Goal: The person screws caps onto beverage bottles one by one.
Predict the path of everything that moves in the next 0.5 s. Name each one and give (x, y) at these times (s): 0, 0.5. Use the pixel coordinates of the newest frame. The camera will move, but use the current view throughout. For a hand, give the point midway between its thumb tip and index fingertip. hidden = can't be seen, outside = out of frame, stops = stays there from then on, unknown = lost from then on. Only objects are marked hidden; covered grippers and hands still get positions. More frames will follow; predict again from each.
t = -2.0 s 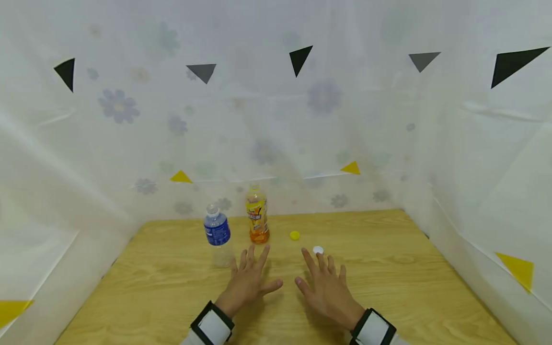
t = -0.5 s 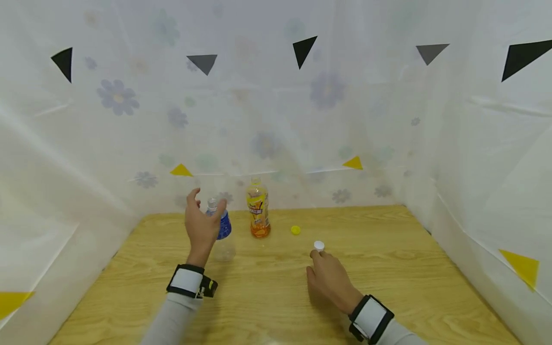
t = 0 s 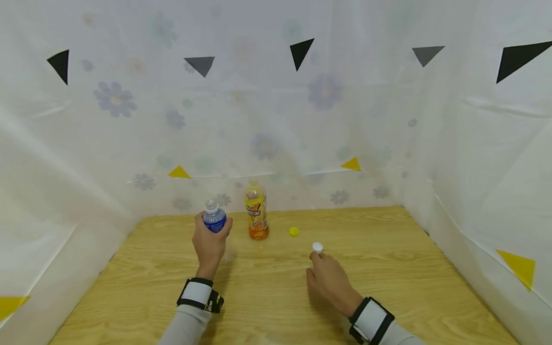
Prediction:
clear water bottle with blue label: (216, 229) (231, 226)
left hand: (222, 215) (240, 214)

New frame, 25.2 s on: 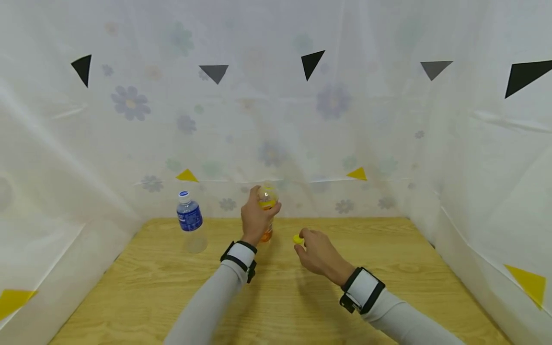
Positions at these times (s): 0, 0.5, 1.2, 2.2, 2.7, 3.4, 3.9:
orange drink bottle with yellow label: (267, 213) (273, 238) (276, 247) stops
yellow bottle cap: (298, 239) (298, 239) (298, 239) (298, 239) hidden hidden (306, 210)
left hand: (274, 195) (286, 216) (289, 227) stops
right hand: (299, 243) (300, 243) (301, 236) (301, 219) (296, 235) (299, 228) (304, 210)

